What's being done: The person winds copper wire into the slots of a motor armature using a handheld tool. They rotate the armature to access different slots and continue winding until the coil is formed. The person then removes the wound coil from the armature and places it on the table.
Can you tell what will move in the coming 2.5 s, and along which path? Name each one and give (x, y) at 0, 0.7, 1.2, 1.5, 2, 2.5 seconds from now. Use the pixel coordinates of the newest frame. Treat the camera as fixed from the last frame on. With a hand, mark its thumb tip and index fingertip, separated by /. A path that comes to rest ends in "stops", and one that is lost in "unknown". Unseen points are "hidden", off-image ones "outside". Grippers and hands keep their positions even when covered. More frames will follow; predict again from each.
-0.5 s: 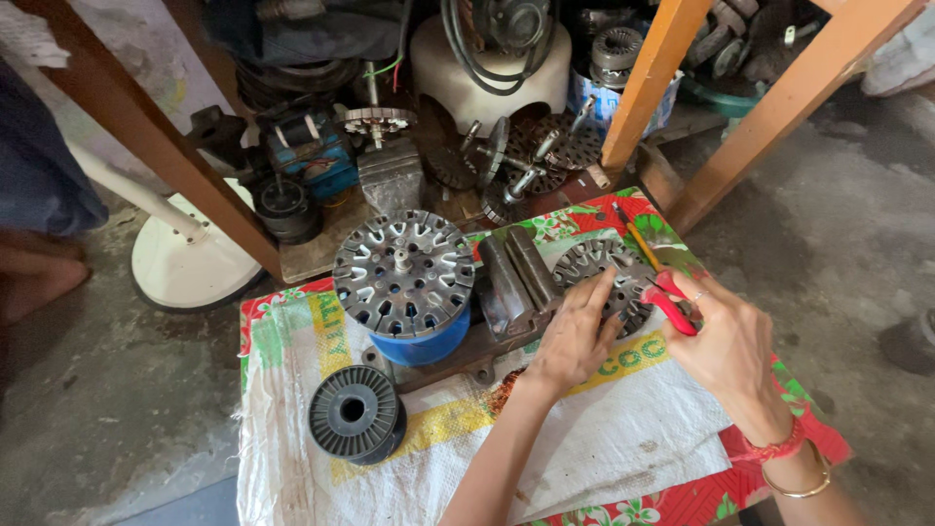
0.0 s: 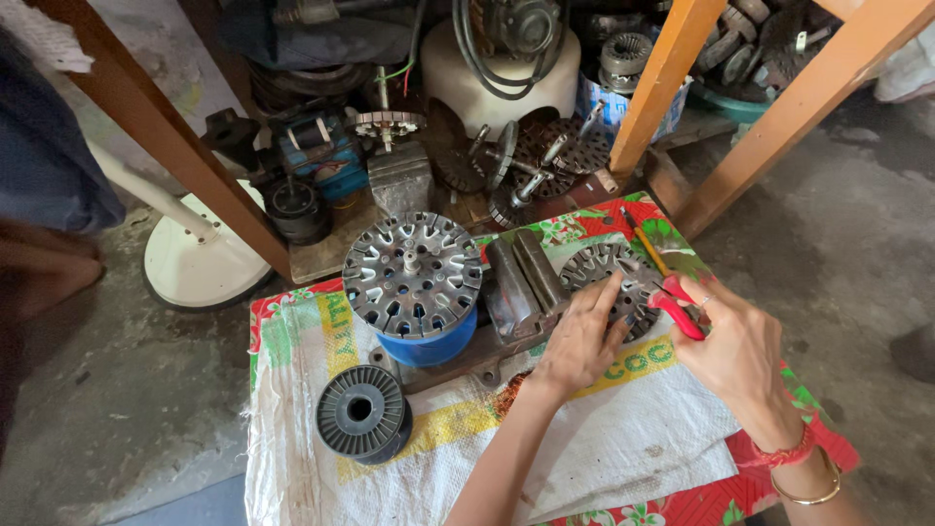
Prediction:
red-handled pliers: (668, 295) (672, 296) (671, 301) (668, 304) (668, 304) (660, 334)
right hand: (680, 322)/(678, 276) (681, 324)/(684, 274) (681, 327)/(681, 276) (681, 329)/(679, 280) (676, 329)/(678, 280) (716, 312)/(750, 273)

